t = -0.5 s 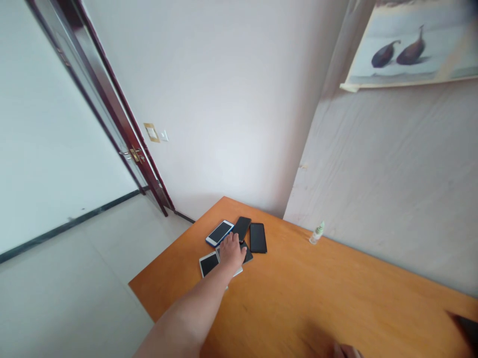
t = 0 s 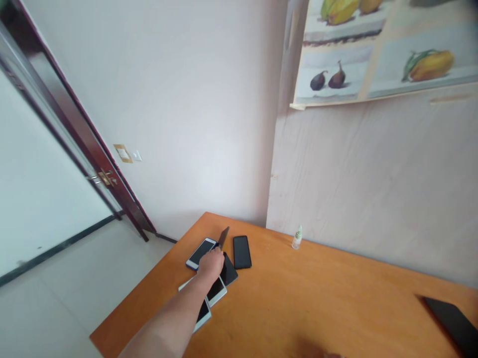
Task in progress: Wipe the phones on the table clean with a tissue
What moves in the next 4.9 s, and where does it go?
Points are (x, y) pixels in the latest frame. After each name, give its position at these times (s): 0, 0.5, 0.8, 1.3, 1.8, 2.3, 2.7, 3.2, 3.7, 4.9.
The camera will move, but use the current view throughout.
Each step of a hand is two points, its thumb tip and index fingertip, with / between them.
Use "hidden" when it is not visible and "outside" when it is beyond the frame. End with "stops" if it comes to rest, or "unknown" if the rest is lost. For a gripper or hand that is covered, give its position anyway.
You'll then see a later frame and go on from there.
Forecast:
black smartphone with white sticker: (222, 240) (256, 253) (308, 292) (325, 314) (331, 323) (336, 327) (333, 325) (326, 322) (321, 310) (314, 306)
translucent brown phone case: (222, 240) (255, 252) (303, 290) (318, 310) (322, 321) (332, 331) (329, 333) (320, 331) (314, 325) (310, 307)
left hand: (221, 254)/(220, 256) (237, 251)/(242, 259) (280, 279)/(282, 291) (308, 308)/(305, 304) (310, 315)/(304, 314) (306, 328)/(308, 319) (304, 327)/(307, 317) (290, 317)/(305, 314) (292, 295)/(291, 290) (288, 295)/(288, 289)

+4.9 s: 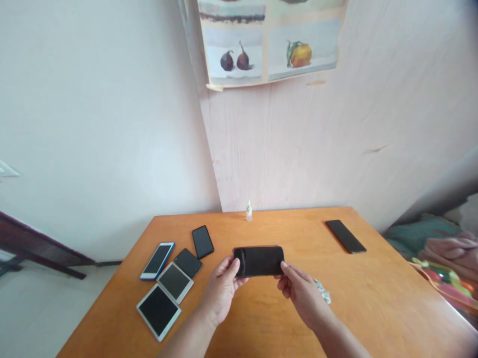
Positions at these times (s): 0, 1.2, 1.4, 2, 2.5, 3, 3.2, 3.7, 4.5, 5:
black smartphone with white sticker: (258, 261) (295, 261) (287, 262) (272, 263) (268, 264) (269, 263) (268, 263) (263, 274) (263, 272) (262, 276)
translucent brown phone case: (258, 263) (233, 245) (226, 247) stops
crumpled white tissue: (323, 291) (323, 291) (323, 291) (323, 291) (323, 291) (323, 291) (316, 282) (320, 292) (262, 280) (272, 263)
left hand: (240, 261)/(241, 257) (232, 258)/(229, 259) (227, 260)/(222, 261) (237, 277)/(232, 263) (252, 285)/(250, 270) (277, 283)/(266, 255) (267, 282)/(266, 256) (260, 303)/(247, 273) (257, 301)/(250, 279) (258, 302)/(251, 280)
right hand: (284, 264)/(279, 273) (306, 274)/(306, 274) (297, 274)/(297, 275) (270, 278)/(269, 283) (271, 286)/(268, 298) (321, 287)/(322, 285) (312, 283)/(312, 285) (323, 295)/(322, 293) (273, 291)/(264, 279) (274, 282)/(272, 268)

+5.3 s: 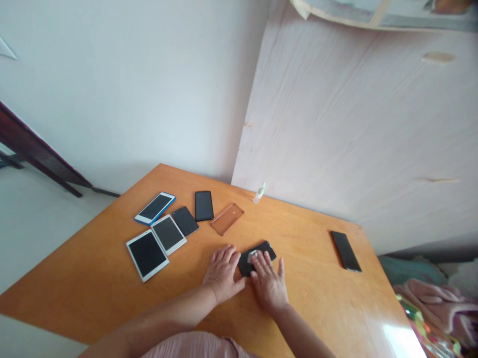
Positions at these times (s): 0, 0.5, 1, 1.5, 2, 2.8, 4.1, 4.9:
crumpled white tissue: (253, 257) (268, 242) (244, 252) (248, 251) (274, 249) (253, 254) (245, 267) (248, 251)
left hand: (242, 278)/(241, 257) (244, 279)/(242, 257) (243, 278)/(242, 258) (241, 277)/(242, 257) (242, 278)/(241, 256) (242, 279)/(241, 256) (238, 275)/(239, 254) (234, 270)/(238, 253)
right hand: (252, 273)/(251, 257) (261, 258)/(262, 245) (246, 269)/(243, 254) (248, 268)/(245, 254) (264, 272)/(264, 257) (253, 273)/(250, 258) (249, 274)/(244, 260) (237, 271)/(239, 251)

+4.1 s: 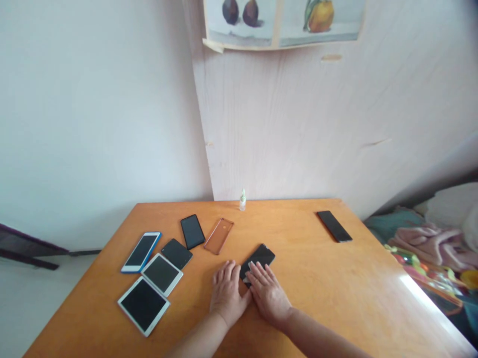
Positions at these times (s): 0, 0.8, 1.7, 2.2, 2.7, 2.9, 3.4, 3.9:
black smartphone with white sticker: (258, 262) (258, 261) (259, 272) (256, 276) (254, 276) (257, 276) (256, 279) (254, 279)
crumpled white tissue: (248, 279) (245, 262) (240, 273) (259, 265) (270, 273) (250, 285) (266, 275) (265, 269)
left hand: (245, 290)/(240, 268) (240, 286)/(239, 267) (236, 292)/(237, 273) (240, 293)/(239, 273) (243, 297)/(241, 275) stops
right hand: (255, 284)/(247, 272) (242, 286)/(239, 265) (235, 300)/(234, 277) (247, 286)/(251, 269) (262, 289)/(268, 274) (247, 308)/(248, 286) (261, 295)/(263, 276) (261, 283)/(264, 268)

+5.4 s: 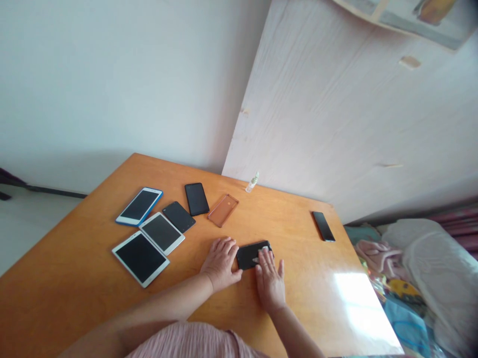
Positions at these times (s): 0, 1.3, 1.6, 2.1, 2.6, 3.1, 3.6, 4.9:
black smartphone with white sticker: (253, 255) (254, 255) (250, 256) (253, 254) (257, 254) (252, 236) (253, 236) (257, 253)
crumpled white tissue: (262, 254) (256, 247) (262, 240) (271, 242) (273, 255) (273, 254) (273, 253) (254, 245)
left hand: (240, 271)/(241, 251) (240, 272)/(240, 250) (240, 272)/(240, 250) (238, 270)/(240, 248) (241, 269)/(244, 254) (236, 232)/(240, 233) (243, 245)/(242, 232) (241, 265)/(243, 245)
right hand: (256, 269)/(257, 254) (251, 266)/(252, 250) (253, 258)/(253, 245) (272, 256)/(268, 243) (276, 266)/(275, 252) (275, 264)/(271, 254) (276, 265)/(272, 254) (249, 264)/(249, 249)

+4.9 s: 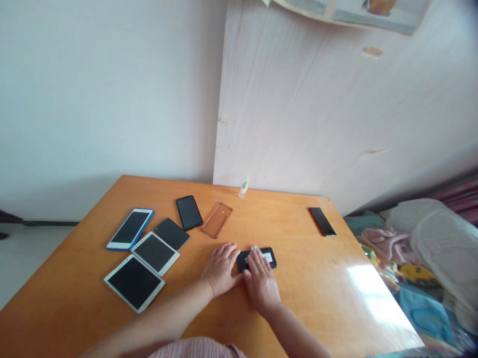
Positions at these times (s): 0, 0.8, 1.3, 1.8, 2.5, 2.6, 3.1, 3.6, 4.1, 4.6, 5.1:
crumpled white tissue: (253, 252) (243, 257) (255, 262) (263, 253) (262, 252) (269, 250) (250, 268) (245, 250) (239, 243) (233, 239) (242, 238)
left hand: (241, 275)/(241, 254) (239, 272)/(240, 254) (240, 275)/(241, 254) (242, 277)/(241, 254) (241, 276)/(241, 254) (241, 277)/(241, 255) (239, 273)/(241, 250) (257, 284)/(261, 257) (253, 280)/(256, 251) (248, 274)/(249, 245) (256, 274)/(258, 244)
right hand: (249, 272)/(248, 257) (241, 279)/(240, 261) (253, 283)/(250, 265) (257, 268)/(259, 251) (254, 263)/(254, 246) (258, 258)/(262, 243) (272, 271)/(270, 257) (267, 276)/(267, 258) stops

